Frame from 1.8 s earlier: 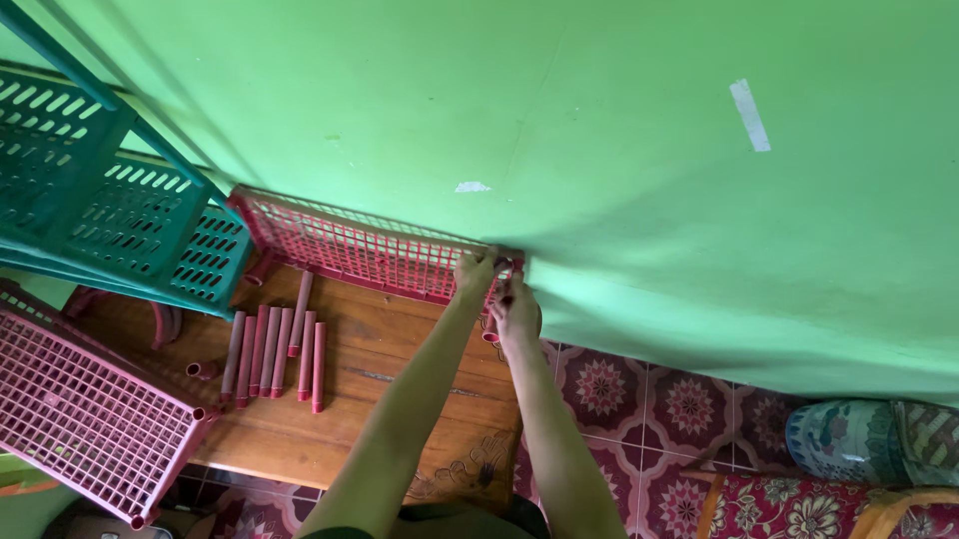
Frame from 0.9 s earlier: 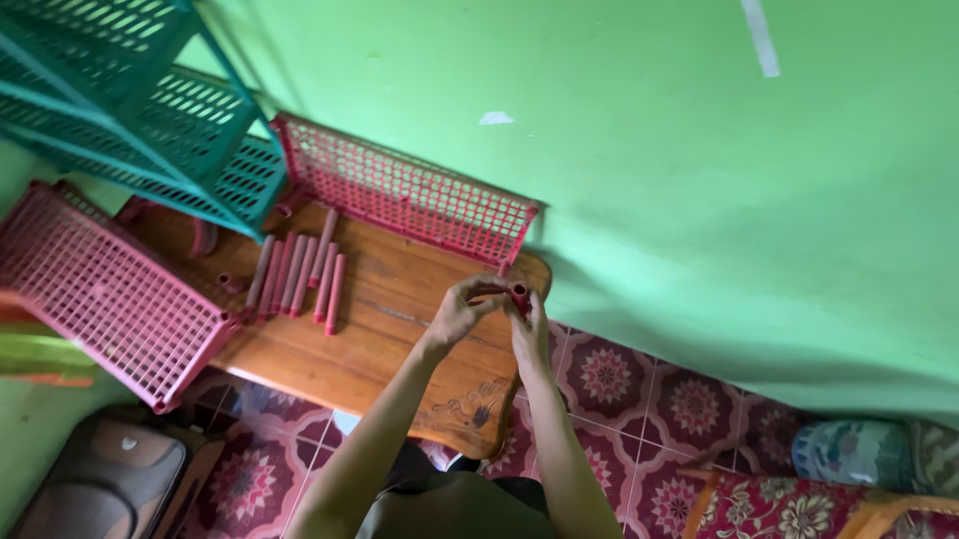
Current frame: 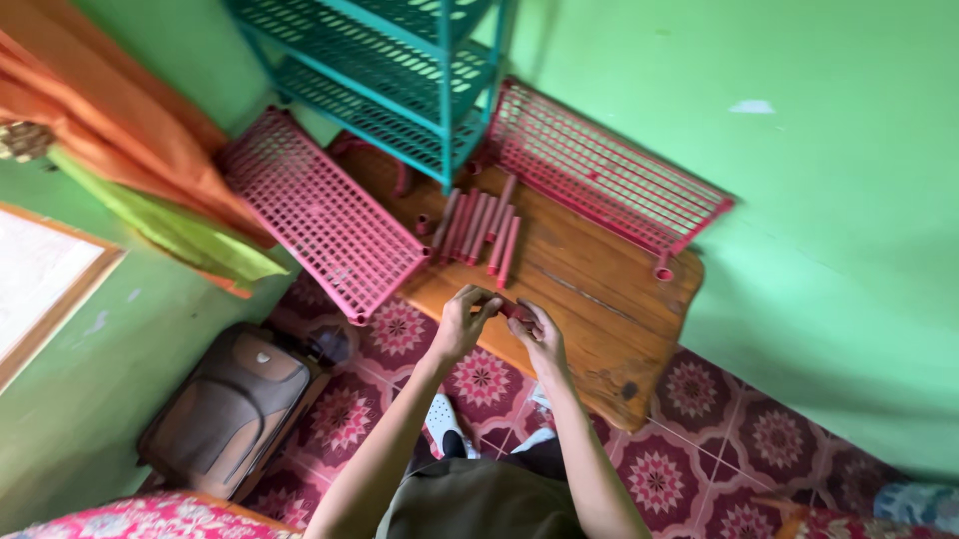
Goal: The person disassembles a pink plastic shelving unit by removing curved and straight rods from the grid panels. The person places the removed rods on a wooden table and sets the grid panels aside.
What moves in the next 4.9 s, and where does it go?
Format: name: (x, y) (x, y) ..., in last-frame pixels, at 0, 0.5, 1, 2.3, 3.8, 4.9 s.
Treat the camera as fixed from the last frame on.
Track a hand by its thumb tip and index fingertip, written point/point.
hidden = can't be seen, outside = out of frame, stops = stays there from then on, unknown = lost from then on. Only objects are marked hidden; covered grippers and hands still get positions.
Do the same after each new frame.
short pink connector tube: (511, 310) (452, 270) (423, 196) hidden (419, 205) (419, 205)
short pink connector tube: (477, 163) (477, 163) (477, 163) (477, 163) (487, 168) (450, 180)
left hand: (497, 303)/(495, 302) (428, 256)/(423, 253) (411, 175)/(405, 159) (449, 173)/(447, 158) (475, 131)/(484, 122) (435, 170)/(435, 161)
right hand: (511, 322)/(518, 301) (449, 274)/(456, 258) (436, 186)/(435, 178) (462, 168)/(460, 164) (492, 141)/(494, 136) (451, 157)/(452, 148)

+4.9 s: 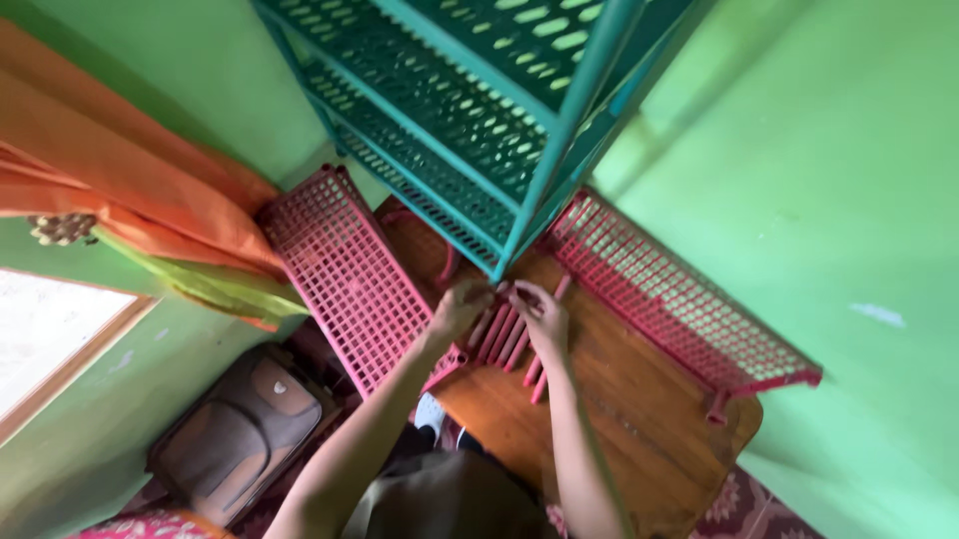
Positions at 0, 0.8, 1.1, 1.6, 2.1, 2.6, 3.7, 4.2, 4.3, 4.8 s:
short pink connector tube: (503, 290) (444, 304) stops
short pink connector tube: (718, 409) (718, 409) (718, 409) (718, 409) (718, 409) (718, 409) (724, 430) (691, 406) (673, 393) (543, 361)
left hand: (491, 297)/(492, 284) (426, 314)/(436, 294) (419, 315)/(430, 299) (493, 329)/(478, 335) (645, 429)/(649, 420) (714, 421)/(723, 407) (725, 411)/(759, 386) (710, 412)/(707, 397) (690, 393)/(685, 376) (553, 374)/(553, 353)
right hand: (513, 297)/(516, 284) (441, 307)/(436, 291) (430, 307)/(434, 282) (498, 350)/(506, 356) (655, 441)/(659, 441) (741, 431)/(753, 433) (747, 428)/(746, 435) (705, 413)/(716, 412) (688, 405)/(698, 396) (555, 365)/(559, 354)

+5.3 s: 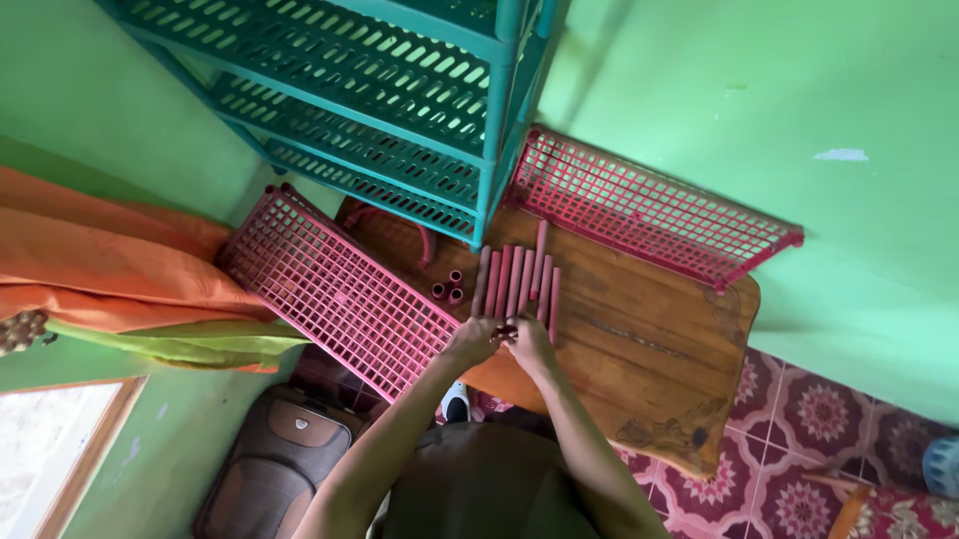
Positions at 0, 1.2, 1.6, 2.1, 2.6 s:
pink plastic grid panel: (647, 213) (647, 213) (654, 211) (666, 208) (646, 277)
left hand: (504, 338)/(501, 329) (662, 210)/(655, 210) (667, 169)/(670, 175) (662, 189)/(665, 193) (646, 277)/(653, 276)
right hand: (501, 337)/(503, 328) (689, 243)/(682, 237) (728, 212)/(713, 212) (759, 211)/(731, 215) (728, 325)/(711, 309)

